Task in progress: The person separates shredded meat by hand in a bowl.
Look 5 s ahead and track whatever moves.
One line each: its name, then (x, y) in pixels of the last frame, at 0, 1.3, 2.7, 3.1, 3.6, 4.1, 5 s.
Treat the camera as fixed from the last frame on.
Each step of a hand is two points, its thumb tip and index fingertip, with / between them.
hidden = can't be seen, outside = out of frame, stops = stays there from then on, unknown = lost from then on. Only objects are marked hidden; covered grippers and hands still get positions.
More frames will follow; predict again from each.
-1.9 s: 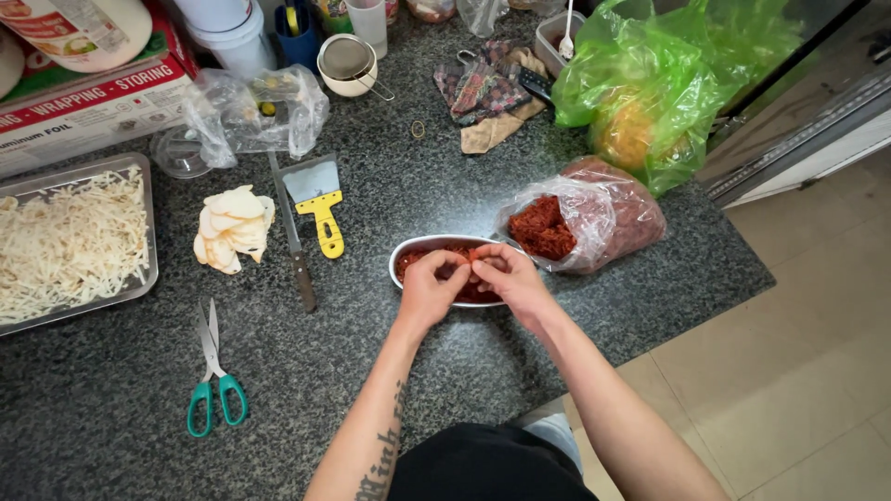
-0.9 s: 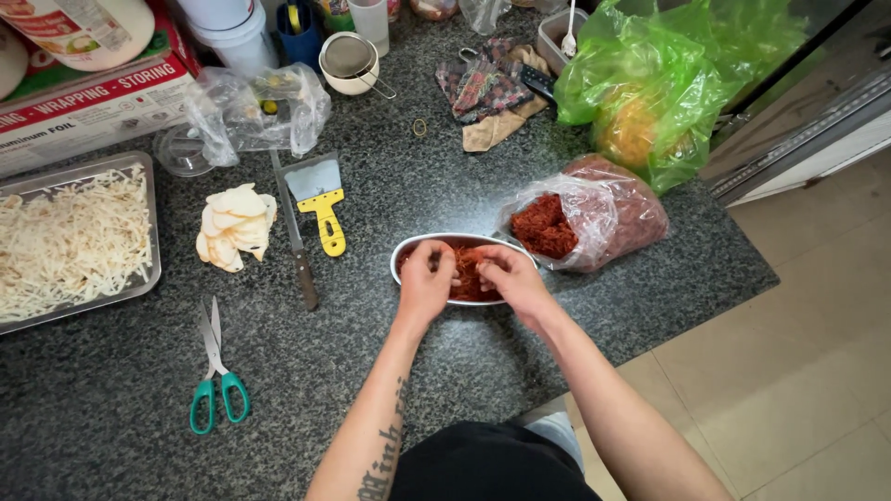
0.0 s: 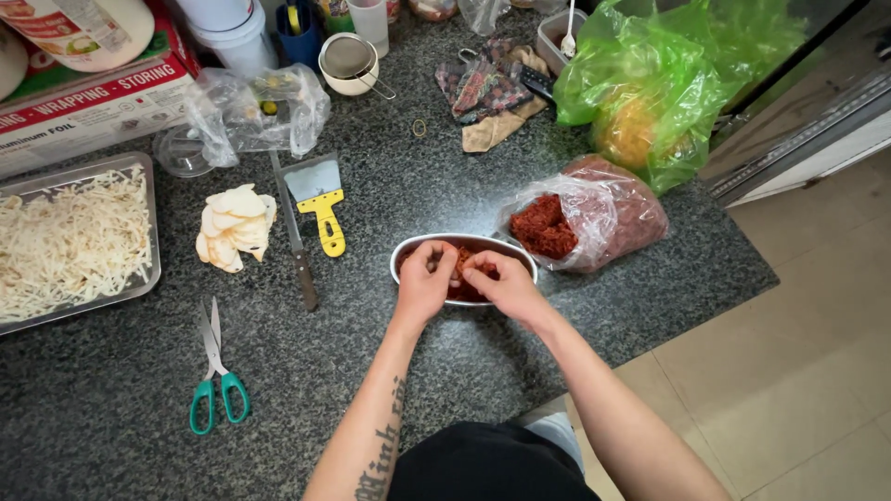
left hand: (454, 252)/(456, 252) (460, 269)/(460, 266) (453, 259)/(457, 263) (453, 257)/(461, 256) (478, 265)/(474, 258) (469, 263)/(467, 259) (454, 254)/(458, 254)
right hand: (464, 274)/(464, 268) (479, 262)/(474, 267) (482, 256)/(482, 259) (502, 246)/(488, 235) (501, 241)/(489, 225) (482, 255)/(474, 248) (486, 260)/(475, 250)

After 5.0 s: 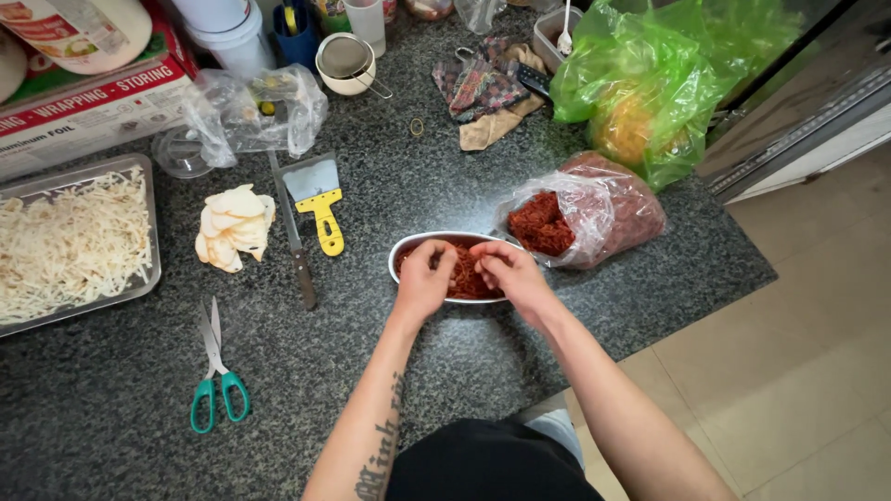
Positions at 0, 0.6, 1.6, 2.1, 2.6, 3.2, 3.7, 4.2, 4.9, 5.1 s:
left hand: (453, 254)/(456, 254) (452, 255)/(457, 263) (455, 258)/(458, 255) (467, 270)/(467, 265) (467, 270)/(468, 267) (462, 265)/(465, 266) (456, 261)/(458, 266) (465, 273)/(462, 269) (462, 275)/(459, 274) (464, 279)/(460, 276)
right hand: (484, 260)/(473, 250) (475, 262)/(470, 264) (484, 263)/(473, 246) (474, 263)/(473, 261) (481, 257)/(475, 260) (474, 265)/(470, 261) (482, 258)/(475, 258) (471, 268)/(469, 266) (471, 274)/(470, 267) (472, 276)/(472, 270)

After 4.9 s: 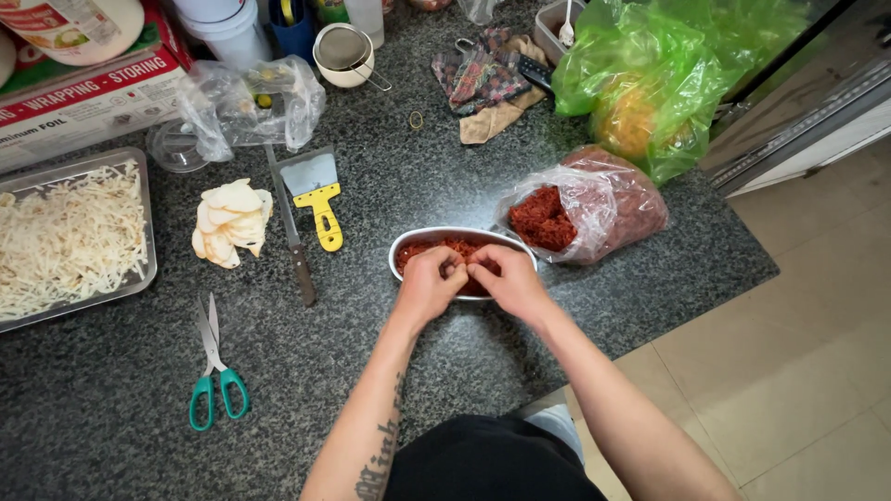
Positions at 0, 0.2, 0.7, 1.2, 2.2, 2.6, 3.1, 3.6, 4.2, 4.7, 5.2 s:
left hand: (463, 273)/(460, 272) (465, 277)/(461, 274) (449, 260)/(455, 254) (468, 272)/(466, 264) (449, 256)/(451, 263) (456, 262)/(462, 263) (465, 263)/(468, 257) (466, 264)/(466, 258) (459, 259)/(460, 251) (467, 268)/(463, 264) (466, 267)/(461, 267)
right hand: (472, 272)/(471, 265) (472, 274)/(473, 267) (485, 253)/(481, 252) (478, 260)/(476, 260) (496, 251)/(477, 237) (484, 260)/(479, 235) (472, 264)/(471, 251) (492, 245)/(486, 242) (473, 267)/(470, 259) stops

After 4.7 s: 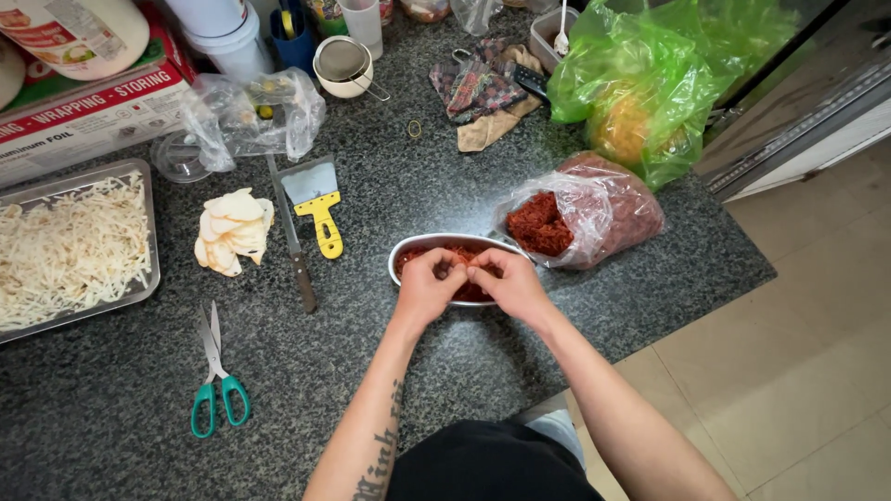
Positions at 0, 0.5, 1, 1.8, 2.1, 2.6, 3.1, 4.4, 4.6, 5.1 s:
left hand: (464, 273)/(461, 269) (463, 271)/(459, 271) (449, 264)/(455, 264) (444, 257)/(445, 257) (463, 268)/(459, 260) (463, 271)/(462, 267) (467, 269)/(468, 268) (463, 268)/(462, 263) (442, 261)/(447, 262) (465, 273)/(462, 266)
right hand: (471, 274)/(470, 268) (469, 275)/(466, 270) (484, 254)/(480, 252) (470, 268)/(476, 259) (473, 266)/(479, 256) (470, 277)/(472, 262) (472, 271)/(477, 260) (481, 264)/(474, 261) (484, 260)/(481, 257) (472, 275)/(471, 269)

